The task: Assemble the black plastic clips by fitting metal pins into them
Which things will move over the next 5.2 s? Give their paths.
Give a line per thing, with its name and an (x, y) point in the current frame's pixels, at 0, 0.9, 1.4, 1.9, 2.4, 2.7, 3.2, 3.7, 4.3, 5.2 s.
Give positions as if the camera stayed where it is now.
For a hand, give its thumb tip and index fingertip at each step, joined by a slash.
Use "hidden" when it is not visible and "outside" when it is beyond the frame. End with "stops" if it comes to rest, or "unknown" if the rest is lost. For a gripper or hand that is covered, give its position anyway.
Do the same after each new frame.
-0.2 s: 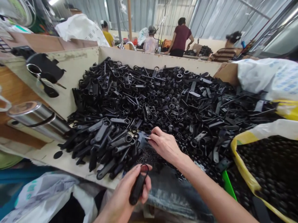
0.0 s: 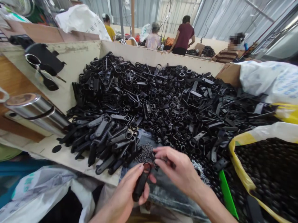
black plastic clip handle with ring end: (142, 181) (157, 194) (158, 199) (162, 203) (153, 195) (150, 196) (145, 179) (146, 167) (141, 176) (152, 180)
black plastic ring insert: (154, 155) (161, 189) (162, 194) (165, 199) (156, 188) (154, 188) (149, 174) (148, 164) (143, 170) (154, 173)
left hand: (147, 165)/(151, 166) (158, 205)/(164, 186) (167, 198)/(169, 208) (163, 205)/(165, 185) (158, 201)/(155, 185) (161, 201)/(156, 189) (148, 183)/(149, 183) (146, 168)/(146, 171) (157, 173)/(152, 178) (168, 179)/(159, 182)
right hand: (156, 157)/(154, 158) (172, 196)/(159, 184) (172, 204)/(159, 192) (168, 199)/(159, 185) (160, 184)/(153, 175) (159, 186)/(152, 180) (172, 191)/(166, 180) (163, 170)/(159, 172) (161, 173)/(158, 177) (167, 181)/(164, 185)

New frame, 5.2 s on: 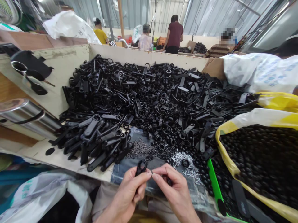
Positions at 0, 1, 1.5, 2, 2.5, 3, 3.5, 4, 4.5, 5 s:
black plastic clip handle with ring end: (140, 172) (149, 177) (149, 178) (143, 175) (145, 175) (144, 174) stops
black plastic ring insert: (142, 165) (152, 169) (153, 173) (147, 170) (148, 170) (146, 170) (147, 168) stops
left hand: (153, 169)/(147, 174) (157, 186)/(155, 177) (148, 183)/(151, 175) (146, 176)/(149, 176) (148, 175)/(150, 178) (147, 173)/(149, 178) stops
right hand: (154, 172)/(151, 176) (156, 178)/(153, 177) (156, 181)/(154, 191) (161, 187)/(154, 182) (155, 183)/(149, 191) (153, 180)/(145, 187) (153, 182)/(146, 188) (154, 182)/(149, 187) (154, 180)/(148, 185) (153, 177)/(148, 188)

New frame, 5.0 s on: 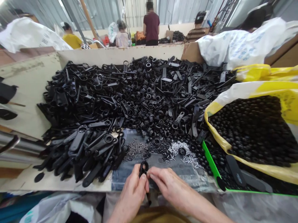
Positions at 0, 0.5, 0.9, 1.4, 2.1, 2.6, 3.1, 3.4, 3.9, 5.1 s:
black plastic clip handle with ring end: (143, 172) (142, 171) (145, 160) (147, 167) (132, 174) (131, 176) (132, 176) (134, 177) (140, 178) (147, 175)
black plastic ring insert: (144, 166) (144, 165) (146, 164) (150, 164) (134, 167) (133, 169) (134, 170) (136, 171) (141, 170) (149, 168)
thin metal pin tool: hidden hidden (156, 166) (164, 161) (157, 161) (151, 162) (153, 164) hidden hidden hidden
left hand: (147, 172)/(147, 177) (146, 172)/(148, 170) (139, 169)/(143, 154) (146, 168)/(149, 168) (143, 167)/(143, 171) (140, 169)/(144, 172) (141, 169)/(142, 175) (144, 170)/(143, 177) (151, 170)/(142, 184) (148, 183)/(150, 173)
right hand: (152, 175)/(150, 187) (153, 175)/(148, 179) (158, 168)/(151, 170) (164, 161)/(160, 160) (155, 160)/(154, 166) (143, 168)/(143, 173) (144, 169)/(143, 175) (145, 173)/(145, 178) (156, 176)/(149, 173) (152, 178)/(149, 183)

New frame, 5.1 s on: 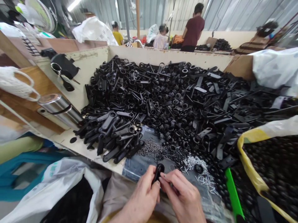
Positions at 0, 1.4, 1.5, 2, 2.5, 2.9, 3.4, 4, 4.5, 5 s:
black plastic clip handle with ring end: (157, 175) (152, 172) (152, 173) (152, 173) (152, 174) (153, 173) (157, 168) (161, 162) (148, 157) (158, 162)
black plastic ring insert: (160, 168) (154, 169) (155, 169) (154, 169) (156, 169) (158, 168) (160, 159) (162, 150) (150, 149) (155, 150)
thin metal pin tool: hidden (157, 176) (157, 176) hidden hidden hidden hidden (200, 126) (210, 130) hidden
left hand: (157, 182)/(159, 173) (156, 174)/(157, 175) (156, 173)/(157, 177) (157, 174)/(155, 180) (157, 176)/(156, 175) (160, 171)/(158, 169) unknown
right hand: (164, 179)/(160, 183) (167, 185)/(156, 178) (167, 185)/(155, 178) (164, 184)/(155, 184) (166, 192)/(157, 185) (175, 190)/(164, 184) (199, 152)/(188, 152) (207, 128)/(202, 130) (212, 128)/(212, 129) (171, 170)/(169, 167)

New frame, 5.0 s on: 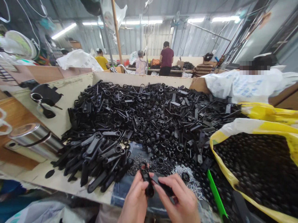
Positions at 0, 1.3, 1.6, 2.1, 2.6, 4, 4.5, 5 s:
black plastic clip handle with ring end: (147, 180) (157, 192) (159, 192) (160, 187) (158, 188) (165, 193) (159, 187) (83, 152)
black plastic ring insert: (143, 167) (159, 183) (162, 182) (164, 178) (163, 179) (173, 182) (163, 180) hidden
flat black plastic cover plate: (162, 185) (159, 199) (160, 197) (160, 190) (158, 190) (165, 195) (158, 189) hidden
left hand: (148, 179)/(149, 168) (160, 191)/(156, 176) (161, 193)/(160, 181) (157, 194)/(158, 187) (156, 192)/(158, 189) (161, 202)/(168, 205) (156, 201)/(154, 186) (89, 145)/(89, 148)
right hand: (159, 185)/(157, 182) (159, 189)/(159, 190) (162, 188)/(160, 194) (165, 183)/(161, 188) (162, 185)/(157, 188) (168, 189)/(161, 189) (159, 188)/(154, 187) (146, 166)/(143, 167)

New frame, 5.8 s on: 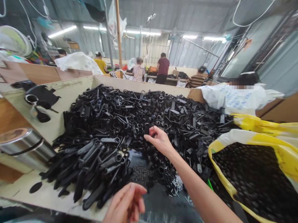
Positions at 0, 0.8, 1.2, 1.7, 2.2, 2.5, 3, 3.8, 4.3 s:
black plastic clip handle with ring end: (147, 129) (144, 205) (151, 208) (155, 216) outside outside outside outside outside
black plastic ring insert: hidden hidden (161, 205) (161, 212) (162, 216) (162, 219) outside (154, 216) (151, 214)
left hand: (137, 177)/(152, 191) (152, 187)/(152, 186) (162, 196)/(161, 197) outside/(162, 206) outside/(169, 215) outside outside unknown
right hand: (145, 137)/(147, 137) (164, 173)/(163, 178) (163, 207)/(160, 202) (166, 210)/(162, 210) (169, 214)/(163, 214) (172, 221)/(163, 219) outside (157, 209)/(151, 207) (154, 219)/(148, 208)

